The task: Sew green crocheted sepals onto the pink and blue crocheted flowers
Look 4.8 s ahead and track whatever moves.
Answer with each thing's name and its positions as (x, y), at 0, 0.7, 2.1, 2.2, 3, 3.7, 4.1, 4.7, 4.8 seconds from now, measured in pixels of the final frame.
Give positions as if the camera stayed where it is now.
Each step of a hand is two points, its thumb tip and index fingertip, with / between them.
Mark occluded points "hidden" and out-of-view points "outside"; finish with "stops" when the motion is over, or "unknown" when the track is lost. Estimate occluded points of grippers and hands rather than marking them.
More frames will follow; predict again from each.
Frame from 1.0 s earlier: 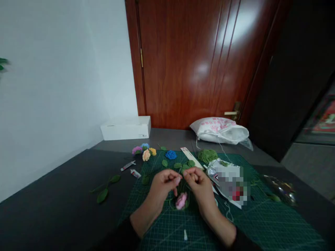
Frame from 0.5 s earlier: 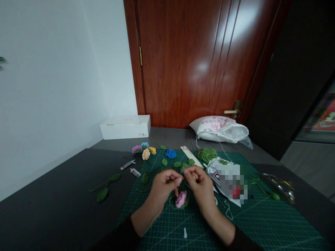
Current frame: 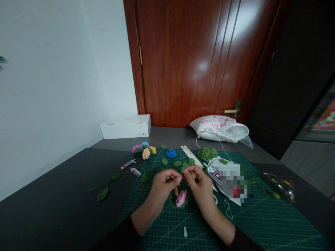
metal sewing needle: (181, 175) (181, 176) (181, 175) (181, 175) (178, 171) (178, 167) (178, 172) stops
left hand: (182, 179)/(181, 181) (182, 179)/(181, 181) (180, 178)/(181, 179) (181, 178)/(181, 179) (180, 174)/(179, 176) (180, 172)/(177, 179) (179, 173)/(178, 179) (178, 176)/(177, 179) (177, 176)/(177, 179)

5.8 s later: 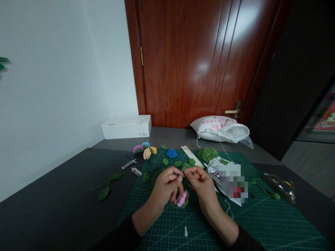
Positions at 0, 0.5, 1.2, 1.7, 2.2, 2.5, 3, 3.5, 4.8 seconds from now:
left hand: (184, 176)/(182, 178) (185, 177)/(183, 180) (184, 177)/(183, 180) (184, 178)/(183, 180) (183, 178)/(182, 179) (183, 179)/(183, 180) (183, 180)/(184, 184) (182, 178)/(184, 181) (181, 180)/(182, 190)

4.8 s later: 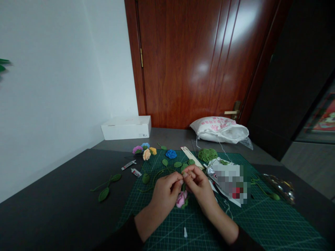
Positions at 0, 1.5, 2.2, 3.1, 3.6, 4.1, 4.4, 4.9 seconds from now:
pink crocheted flower with green sepal: (182, 200) (182, 200) (182, 200) (183, 163) (183, 109) (173, 105) (176, 106) (177, 105)
metal sewing needle: (182, 176) (178, 172) (185, 179) (215, 130) (245, 84) (189, 110) (191, 115) (191, 117)
green yarn strand: (184, 179) (183, 177) (185, 184) (201, 151) (207, 113) (189, 121) (191, 121) (192, 122)
left hand: (180, 181)/(182, 191) (175, 175)/(179, 178) (180, 180)/(185, 184) (189, 170)/(186, 154) (183, 118)/(186, 108) (175, 118)/(173, 113) (178, 119)/(171, 118) (177, 115)/(176, 112)
right hand: (183, 173)/(184, 174) (188, 175)/(189, 179) (184, 179)/(183, 178) (214, 138)/(209, 141) (229, 102)/(236, 102) (199, 114)/(196, 118) (204, 120)/(197, 118) (204, 122)/(197, 120)

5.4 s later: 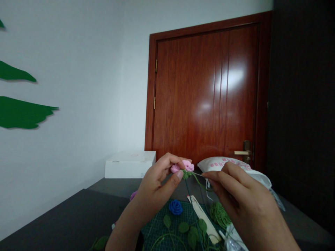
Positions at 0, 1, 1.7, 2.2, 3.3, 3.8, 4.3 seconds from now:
pink crocheted flower with green sepal: (184, 167) (186, 173) (186, 172) (186, 171) (187, 172) (195, 184) (191, 189)
metal sewing needle: (198, 174) (194, 177) (193, 176) (193, 175) (189, 172) (205, 174) (229, 162)
green yarn strand: (199, 183) (201, 188) (200, 190) (200, 189) (203, 185) (208, 194) (211, 182)
left hand: (183, 173)/(185, 172) (184, 171)/(188, 171) (185, 169)/(187, 169) (184, 168)/(186, 168) (186, 172)/(189, 169) (195, 185)/(200, 182) (192, 188)/(196, 187)
right hand: (212, 184)/(203, 178) (199, 177)/(196, 183) (198, 181)/(195, 184) (199, 182)/(191, 183) (195, 175)/(199, 173) (203, 169)/(204, 177) (226, 156)/(224, 172)

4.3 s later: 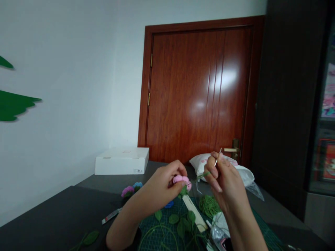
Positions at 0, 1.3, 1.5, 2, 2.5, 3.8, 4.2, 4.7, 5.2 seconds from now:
pink crocheted flower with green sepal: (182, 183) (175, 164) (174, 164) (175, 164) (176, 169) (176, 173) (175, 167) stops
metal sewing needle: (218, 158) (185, 170) (185, 170) (184, 171) (185, 171) (187, 178) (185, 175) stops
green yarn strand: (202, 176) (189, 180) (189, 180) (188, 179) (191, 179) (190, 186) (189, 183) stops
left hand: (184, 182)/(188, 181) (175, 164)/(180, 161) (175, 165)/(179, 162) (175, 166)/(180, 163) (173, 175)/(183, 168) (171, 178)/(171, 180) (169, 174)/(170, 177) (170, 170)/(172, 172) (171, 173)/(172, 173)
right hand: (215, 152)/(213, 167) (193, 177)/(189, 179) (193, 178)/(189, 179) (193, 178)/(188, 180) (197, 175)/(191, 173) (199, 182)/(191, 183) (199, 182)/(193, 185) (200, 183)/(193, 185) (201, 182)/(193, 182)

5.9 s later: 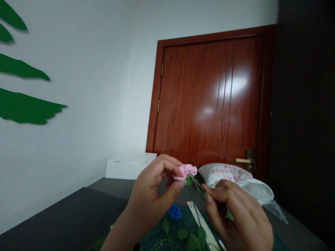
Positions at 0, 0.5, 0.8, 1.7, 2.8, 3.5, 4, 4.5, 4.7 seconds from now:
pink crocheted flower with green sepal: (186, 172) (185, 173) (187, 188) (192, 202) (194, 193) (193, 177) (194, 180) (191, 188) (197, 191)
metal sewing needle: (198, 183) (195, 181) (197, 188) (202, 197) (199, 185) (198, 177) (192, 175) (199, 190) (212, 192)
green yarn strand: (200, 193) (197, 186) (202, 197) (209, 205) (205, 196) (205, 186) (208, 192) (205, 201) (214, 204)
left hand: (181, 181)/(181, 180) (181, 179)/(182, 181) (182, 190)/(184, 186) (192, 202)/(186, 196) (191, 186)/(195, 179) (195, 183)/(191, 169) (198, 191)/(193, 176) (196, 197)/(201, 186) (196, 200)/(204, 192)
right hand: (208, 193)/(208, 204) (206, 192)/(202, 196) (209, 187)/(202, 190) (210, 188)/(207, 200) (202, 180)/(200, 189) (207, 178)/(205, 182) (204, 179)/(203, 185) (202, 186)/(200, 194) (215, 179)/(214, 186)

